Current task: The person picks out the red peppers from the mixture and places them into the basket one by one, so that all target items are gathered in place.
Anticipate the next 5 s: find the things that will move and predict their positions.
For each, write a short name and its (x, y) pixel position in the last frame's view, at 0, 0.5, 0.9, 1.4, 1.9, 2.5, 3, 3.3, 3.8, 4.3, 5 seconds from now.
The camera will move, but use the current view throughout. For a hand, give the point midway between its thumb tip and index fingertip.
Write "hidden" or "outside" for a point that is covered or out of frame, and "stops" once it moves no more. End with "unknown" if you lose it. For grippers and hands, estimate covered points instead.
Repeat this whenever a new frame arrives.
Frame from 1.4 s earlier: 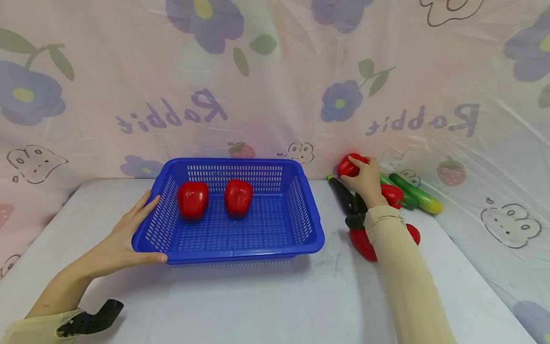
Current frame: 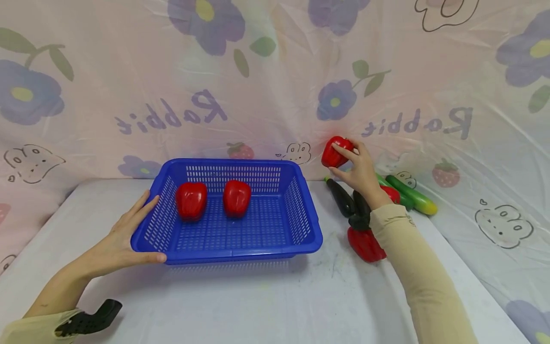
red bell pepper: (337, 153) (330, 152) (323, 154) (311, 158) (298, 162) (287, 167) (279, 172) (276, 176) (272, 183) (271, 190) (271, 196)
right hand: (336, 157) (329, 159) (324, 161) (312, 166) (300, 172) (288, 177) (280, 181) (277, 183) (272, 189) (269, 193) (268, 199)

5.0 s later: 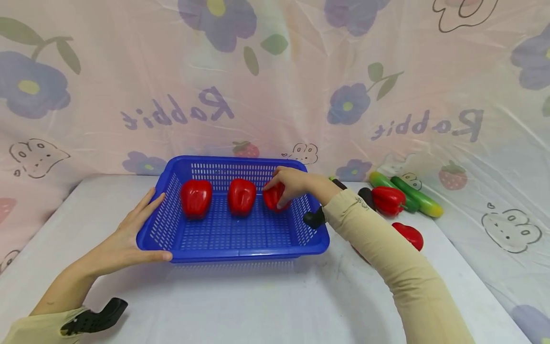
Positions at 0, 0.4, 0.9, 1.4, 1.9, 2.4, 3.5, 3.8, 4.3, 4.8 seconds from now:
right hand: (273, 199) (271, 194) (275, 189) (280, 180) (291, 179) (300, 183) (336, 202) (345, 208) (360, 222) (370, 235)

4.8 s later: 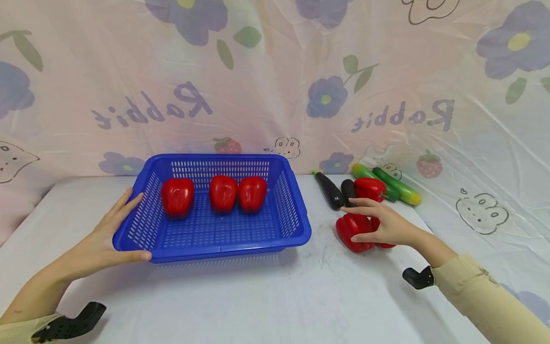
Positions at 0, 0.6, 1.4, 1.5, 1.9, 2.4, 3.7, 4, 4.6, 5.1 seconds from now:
large red bell pepper: (355, 232) (355, 232) (349, 229) (346, 228) (341, 225) (337, 222) (331, 202) (326, 198) (317, 186) (306, 179)
right hand: (352, 225) (358, 232) (350, 230) (348, 229) (342, 228) (336, 227) (332, 208) (327, 203) (318, 192) (307, 184)

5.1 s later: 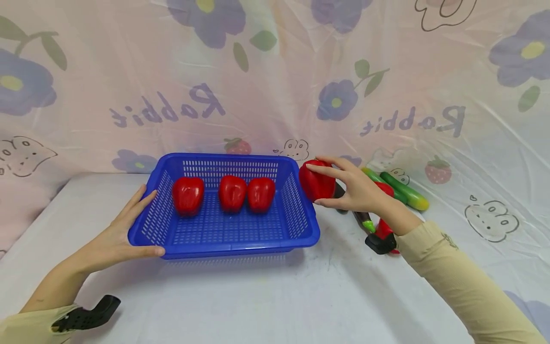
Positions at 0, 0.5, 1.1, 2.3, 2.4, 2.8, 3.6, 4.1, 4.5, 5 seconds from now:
large red bell pepper: (317, 181) (306, 177) (289, 176) (254, 183) (249, 184) (233, 189) (207, 204) (194, 209) (185, 217) (181, 226)
right hand: (317, 186) (305, 182) (287, 181) (250, 185) (247, 186) (229, 189) (202, 202) (185, 207) (176, 213) (179, 209)

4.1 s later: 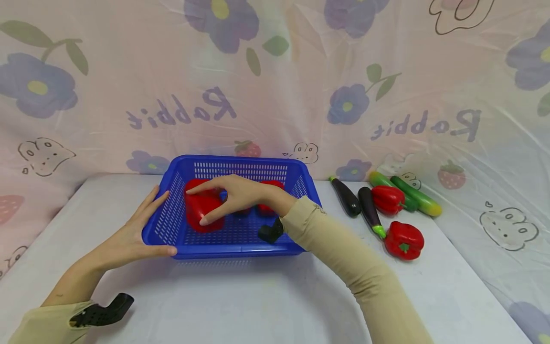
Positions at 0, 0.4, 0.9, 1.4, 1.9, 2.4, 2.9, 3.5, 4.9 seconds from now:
large red bell pepper: (205, 210) (196, 218) (192, 227) (199, 229) stops
right hand: (196, 208) (188, 214) (190, 210) (196, 205) (205, 198) (213, 192) (226, 189) (248, 188) (294, 192)

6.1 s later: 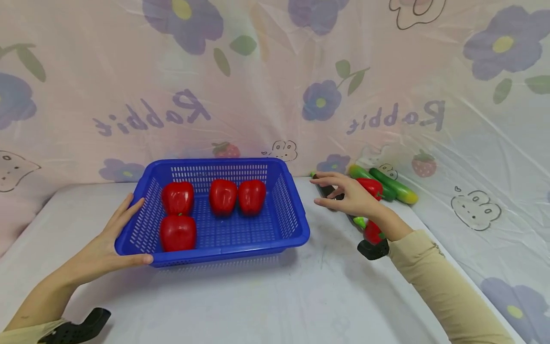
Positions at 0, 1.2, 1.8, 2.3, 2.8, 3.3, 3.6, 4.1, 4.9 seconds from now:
red bell pepper with green stem: (381, 230) (381, 230) (381, 230) (381, 230) (381, 231) (382, 230) (381, 227) (375, 221) (368, 223)
right hand: (317, 193) (346, 207) (358, 218) (367, 224) (380, 230) (385, 229) (385, 225) (379, 217) (372, 223)

